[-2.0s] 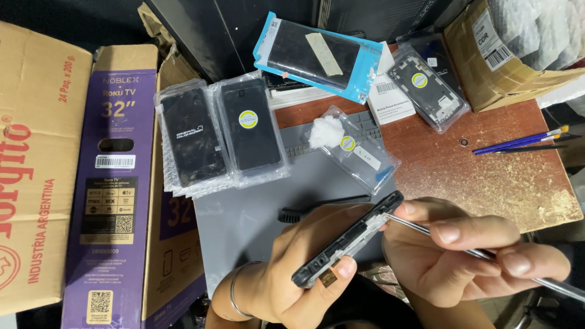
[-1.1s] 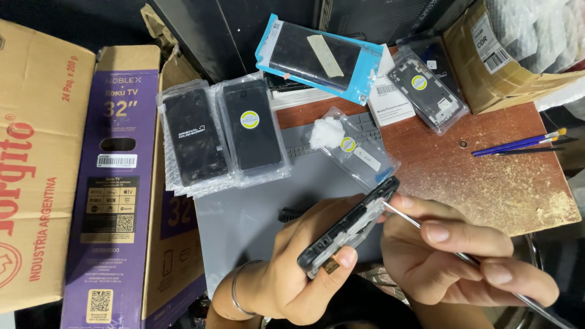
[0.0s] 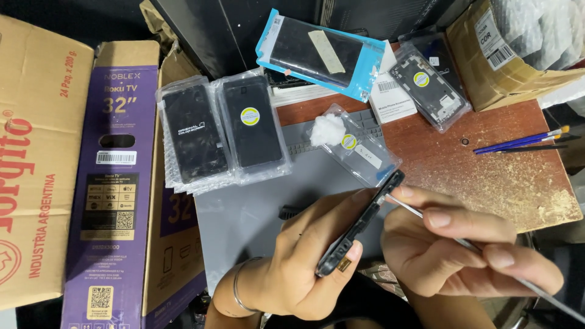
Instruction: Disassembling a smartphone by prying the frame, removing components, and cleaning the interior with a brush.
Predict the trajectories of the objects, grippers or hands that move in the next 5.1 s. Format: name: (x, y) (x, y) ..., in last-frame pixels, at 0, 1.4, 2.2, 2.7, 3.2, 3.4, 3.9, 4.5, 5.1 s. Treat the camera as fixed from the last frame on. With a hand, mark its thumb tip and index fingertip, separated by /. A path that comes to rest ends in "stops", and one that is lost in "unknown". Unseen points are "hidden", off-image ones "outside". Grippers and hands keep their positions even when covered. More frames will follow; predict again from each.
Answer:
black smartphone screen and frame: (361, 222) (343, 226) (349, 227) (353, 232) (363, 226) (363, 235) (358, 241) (360, 243) (364, 234)
long metal tweezers: (475, 249) (510, 262) (474, 257) (476, 259) (490, 278) (501, 286) (492, 310) (511, 275) (493, 204)
left hand: (354, 249)/(358, 196) (345, 245)/(375, 208) (326, 239)/(370, 210) (327, 242)/(369, 219) (355, 266)/(375, 193) (357, 272)/(378, 204) (354, 278)/(375, 211) (359, 273)/(381, 220) (370, 262)/(387, 210)
right hand: (474, 247)/(494, 262) (469, 228)/(496, 243) (449, 258)/(477, 249) (447, 247)/(481, 262) (474, 281)/(499, 277) (490, 292)/(516, 290) (475, 326)/(520, 323) (464, 281)/(508, 283) (468, 225)/(476, 216)

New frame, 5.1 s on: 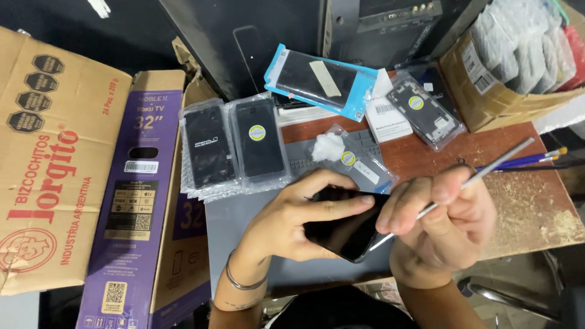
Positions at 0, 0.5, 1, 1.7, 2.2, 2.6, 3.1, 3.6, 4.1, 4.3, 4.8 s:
black smartphone screen and frame: (347, 224) (337, 228) (337, 228) (335, 220) (341, 219) (340, 217) (333, 214) (264, 234) (268, 230) (309, 244) (320, 243)
long metal tweezers: (450, 195) (444, 199) (444, 198) (444, 196) (417, 180) (405, 160) (447, 169) (409, 170) (428, 190) (450, 207) (444, 269)
left hand: (352, 249)/(367, 203) (344, 246)/(355, 207) (342, 250)/(355, 206) (340, 253)/(351, 200) (338, 261)/(364, 207) (336, 256)/(364, 206) (323, 252)/(353, 196) (219, 272)/(305, 212) (240, 277)/(295, 209) (307, 287)/(328, 214) (315, 284)/(341, 219)
right hand: (431, 213)/(437, 205) (422, 217)/(432, 208) (426, 219)/(435, 209) (421, 217)/(430, 210) (404, 209)/(402, 204) (402, 194)/(388, 196) (430, 192)/(422, 188) (395, 187)/(392, 181) (413, 197)/(422, 188) (441, 218)/(449, 206) (433, 280)/(451, 274)

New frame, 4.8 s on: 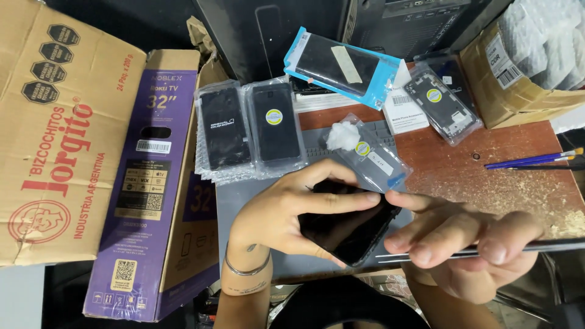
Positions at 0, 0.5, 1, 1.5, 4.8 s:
black smartphone screen and frame: (348, 224) (347, 223) (267, 198) (315, 199) (326, 227)
long metal tweezers: (480, 252) (473, 255) (334, 179) hidden hidden
black cleaning brush: (357, 199) (357, 199) (357, 199) (388, 203) (368, 247)
left hand: (342, 265)/(372, 200) (341, 262)/(367, 197) (290, 218)/(288, 152) (312, 196)/(334, 167) (310, 225)/(361, 187)
right hand: (468, 263)/(488, 257) (469, 264)/(477, 264) (345, 186)/(337, 176) (417, 188)/(401, 179) (419, 199)/(410, 192)

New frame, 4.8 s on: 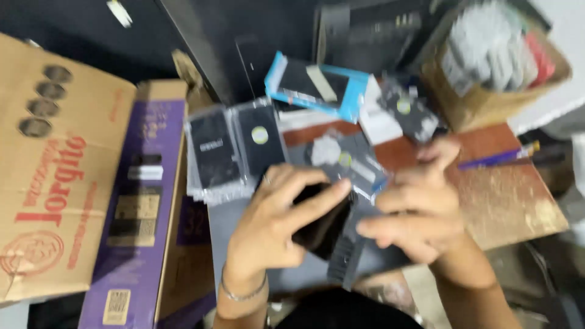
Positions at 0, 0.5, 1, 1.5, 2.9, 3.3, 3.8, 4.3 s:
black smartphone screen and frame: (318, 218) (295, 165) (289, 160) (304, 153) (220, 157) (211, 162) (204, 179) (224, 169)
black cleaning brush: (358, 233) (308, 195) hidden hidden (310, 195) stops
white cotton wad: (324, 151) (324, 151) (367, 121) (296, 158) (323, 211) stops
clear plastic sleeve with yellow sticker: (352, 164) (352, 164) (352, 164) (352, 164) (346, 154) (354, 159) (356, 154) (348, 198)
left hand: (304, 219)/(344, 177) (298, 166)/(291, 133) (267, 132)/(271, 126) (244, 140)/(308, 104) (131, 168)/(166, 116) (119, 180)/(152, 123) (106, 210)/(134, 143) (134, 191)/(162, 134)
right hand: (400, 187)/(392, 183) (318, 190)/(323, 186) (352, 121)/(360, 113) (301, 183)/(287, 171) (349, 171)/(360, 143) (362, 171)/(384, 154) (388, 159)/(389, 153) (384, 195)/(385, 193)

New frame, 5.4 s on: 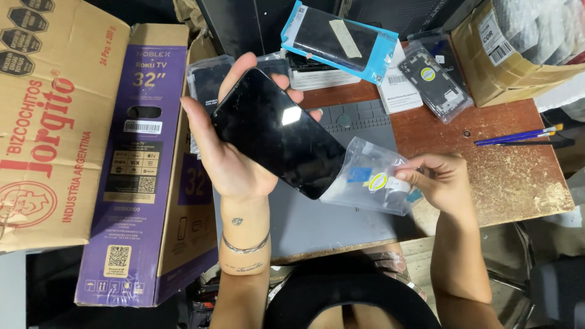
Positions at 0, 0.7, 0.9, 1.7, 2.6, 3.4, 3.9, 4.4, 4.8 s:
black smartphone screen and frame: (279, 133) (316, 134) (296, 130) (245, 141) (269, 184) (285, 156) (321, 158) (390, 186) (336, 117)
clear plastic sleeve with yellow sticker: (373, 180) (368, 181) (347, 208) (360, 177) (377, 178) (369, 197) (377, 204) (393, 187) (338, 108)
left hand: (187, 104)/(250, 58) (254, 109)/(304, 67) (220, 120)/(267, 67) (144, 158)/(193, 81) (142, 231)/(210, 152) (170, 165)/(220, 98) (222, 151)/(292, 98) (396, 185)/(416, 172) (430, 328)/(442, 279)
right hand: (397, 173)/(399, 169) (385, 187)/(380, 176) (378, 208)/(375, 198) (374, 175)/(370, 161) (384, 183)/(382, 174) (364, 210)/(371, 199) (377, 216)/(375, 198) (384, 199)/(382, 182) (354, 92)/(359, 71)

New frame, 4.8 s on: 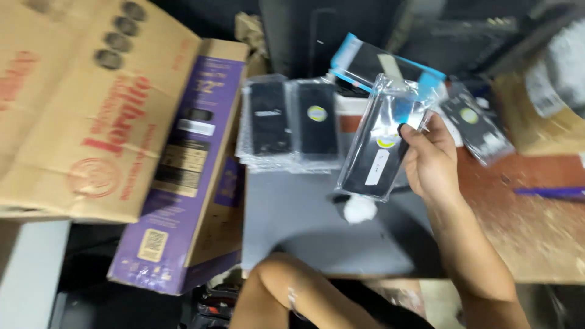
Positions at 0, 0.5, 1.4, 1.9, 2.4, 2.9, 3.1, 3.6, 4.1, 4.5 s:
black smartphone screen and frame: (381, 146) (326, 123) (321, 123) stops
long metal tweezers: (403, 188) (403, 188) (403, 188) (403, 188) (403, 188) (400, 188) (400, 189) (397, 189) (304, 210) (314, 224)
black cleaning brush: (401, 193) (401, 193) (401, 193) (401, 193) (401, 193) (374, 196) (378, 194) (430, 191) (423, 231) (412, 203)
white cotton wad: (359, 209) (359, 209) (359, 209) (359, 209) (374, 209) (346, 210) (293, 225) (380, 199) (275, 227) (276, 243)
clear plastic sleeve with yellow sticker: (384, 139) (327, 120) (319, 121) stops
right hand: (402, 126)/(410, 108) (321, 106)/(345, 79) (402, 169)/(395, 164) (383, 244)/(380, 237) (410, 216)/(408, 214) (387, 201)/(387, 193) (393, 193)/(394, 190) (446, 196)/(443, 186) (448, 225)/(428, 231) (433, 216)/(424, 210)

